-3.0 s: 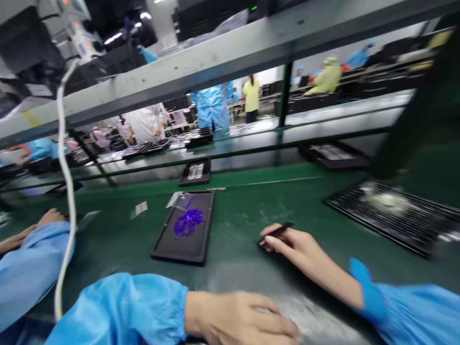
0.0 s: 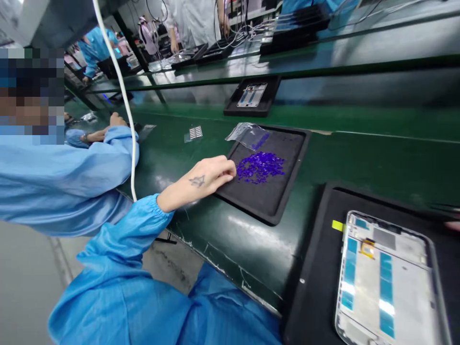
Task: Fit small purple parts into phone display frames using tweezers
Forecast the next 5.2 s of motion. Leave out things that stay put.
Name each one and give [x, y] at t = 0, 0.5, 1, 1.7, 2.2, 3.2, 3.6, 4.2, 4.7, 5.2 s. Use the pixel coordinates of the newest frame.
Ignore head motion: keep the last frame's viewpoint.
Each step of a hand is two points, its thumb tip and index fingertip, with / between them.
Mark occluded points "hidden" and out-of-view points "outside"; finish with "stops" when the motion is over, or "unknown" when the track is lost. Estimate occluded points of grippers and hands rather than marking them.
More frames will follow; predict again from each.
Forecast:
black tweezers: hidden hidden hidden outside outside outside outside [454, 227] outside outside
phone display frame: [388, 283] [388, 283] [388, 283] [388, 283] [388, 283] [388, 306] [438, 328] outside [450, 343] [448, 341]
left hand: [230, 173]/[231, 177] [244, 180]/[240, 182] [292, 187]/[296, 189] outside/[414, 226] outside/[412, 225] outside outside outside outside outside

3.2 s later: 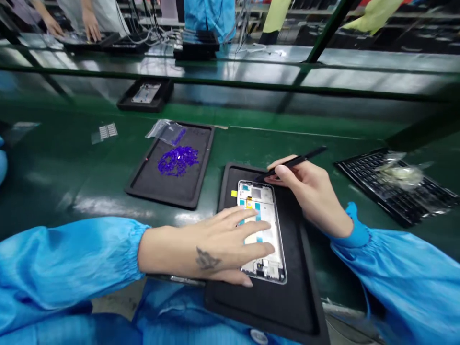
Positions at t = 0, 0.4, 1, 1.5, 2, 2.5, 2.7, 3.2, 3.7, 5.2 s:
black tweezers: [296, 161] [287, 164] [275, 172] [283, 168] [282, 168] [279, 184] [280, 182] [281, 182] [283, 175] [283, 178]
phone display frame: [261, 231] [273, 230] [277, 235] stops
left hand: [253, 283]/[268, 250] [259, 272]/[275, 259] [267, 283]/[270, 264] [265, 280]/[271, 271] [263, 281]/[270, 269] [258, 272]/[272, 267] [262, 278]/[275, 263] [257, 273]/[269, 264] stops
right hand: [274, 165]/[271, 168] [267, 170]/[263, 173] [258, 178]/[253, 178] [263, 173]/[258, 173] [263, 173]/[258, 173] [260, 187]/[252, 182] [262, 184]/[254, 181] stops

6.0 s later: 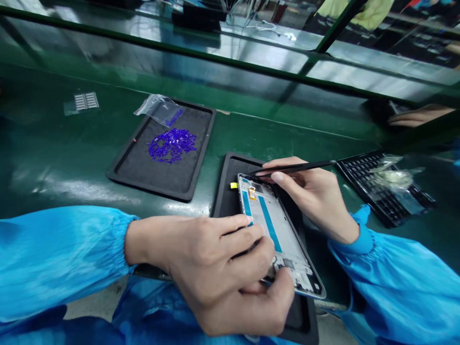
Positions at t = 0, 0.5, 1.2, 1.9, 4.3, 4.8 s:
black tweezers: [293, 169] [287, 174] [288, 172] [317, 152] hidden hidden
black foam tray: [264, 245] [264, 245] [264, 245] [261, 245] [202, 75] [202, 75]
phone display frame: [277, 235] [276, 235] [276, 233] [238, 213] [203, 71] [203, 71]
black foam tray: [388, 113] [388, 113] [388, 113] [388, 113] [388, 113] [398, 104]
phone display frame: hidden [411, 108] [411, 108] [411, 108] [411, 108] [419, 103]
left hand: [259, 280]/[282, 280] [260, 281]/[279, 275] [264, 278]/[280, 270] [245, 312]/[242, 283] outside [382, 141]/[396, 130]
right hand: [271, 171]/[262, 170] [267, 174]/[258, 171] [268, 174]/[260, 174] [302, 151]/[286, 151] [288, 247]/[271, 234] unknown

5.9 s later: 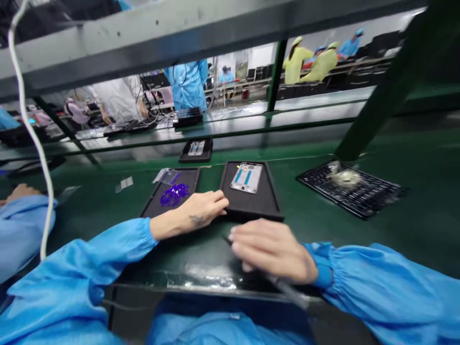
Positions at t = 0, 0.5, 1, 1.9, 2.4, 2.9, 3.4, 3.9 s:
black tweezers: [270, 275] [252, 172] [245, 174] [245, 178] [253, 174] [261, 170] [252, 184] [250, 185]
black foam tray: [249, 190] [235, 244] stops
phone display frame: [247, 177] [238, 224] [231, 236] [227, 233] stops
left hand: [224, 210]/[222, 209] [233, 257]/[231, 252] [237, 269]/[233, 278] [174, 200]/[174, 203] [167, 197]/[176, 199] [203, 187]/[205, 191] [226, 193]/[227, 194] [227, 194]/[228, 193]
right hand: [246, 255]/[234, 246] [242, 173]/[243, 174] [232, 176]/[234, 178] [233, 175]/[238, 182] unknown

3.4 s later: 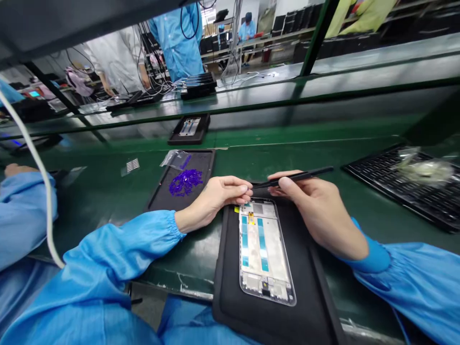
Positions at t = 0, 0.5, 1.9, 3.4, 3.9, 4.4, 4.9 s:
black tweezers: [293, 177] [288, 179] [282, 176] [273, 183] stops
phone display frame: [264, 251] [264, 251] [257, 242] stops
left hand: [253, 187]/[252, 186] [254, 187]/[254, 185] [256, 291]/[276, 272] [260, 282]/[285, 290] [258, 281]/[285, 290] [260, 284]/[276, 277] [264, 284]/[279, 269]
right hand: [277, 176]/[270, 177] [272, 177]/[265, 178] [265, 178]/[265, 183] [256, 188]/[254, 193] [254, 189]/[252, 194] [258, 189]/[254, 193] [259, 191]/[255, 192]

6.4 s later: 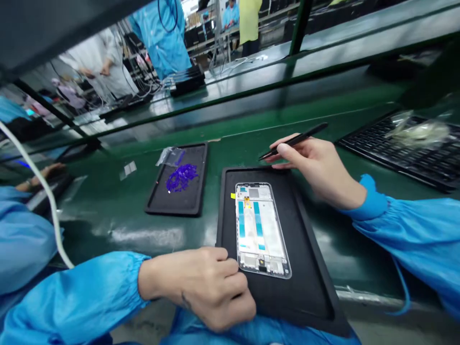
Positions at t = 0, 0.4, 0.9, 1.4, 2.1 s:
black tweezers: [293, 141] [330, 196] [289, 204] [294, 174] [324, 247]
black foam tray: [272, 244] [258, 150] [240, 110] [239, 116] [239, 116]
phone display frame: [261, 230] [258, 146] [238, 109] [238, 113] [238, 113]
left hand: [244, 295]/[231, 296] [237, 182]/[229, 179] [224, 135]/[223, 127] [258, 225]/[249, 225] [441, 153]/[458, 102]
right hand: [273, 145]/[271, 148] [296, 191]/[283, 183] [280, 205]/[268, 201] [282, 178]/[274, 183] [294, 222]/[284, 204]

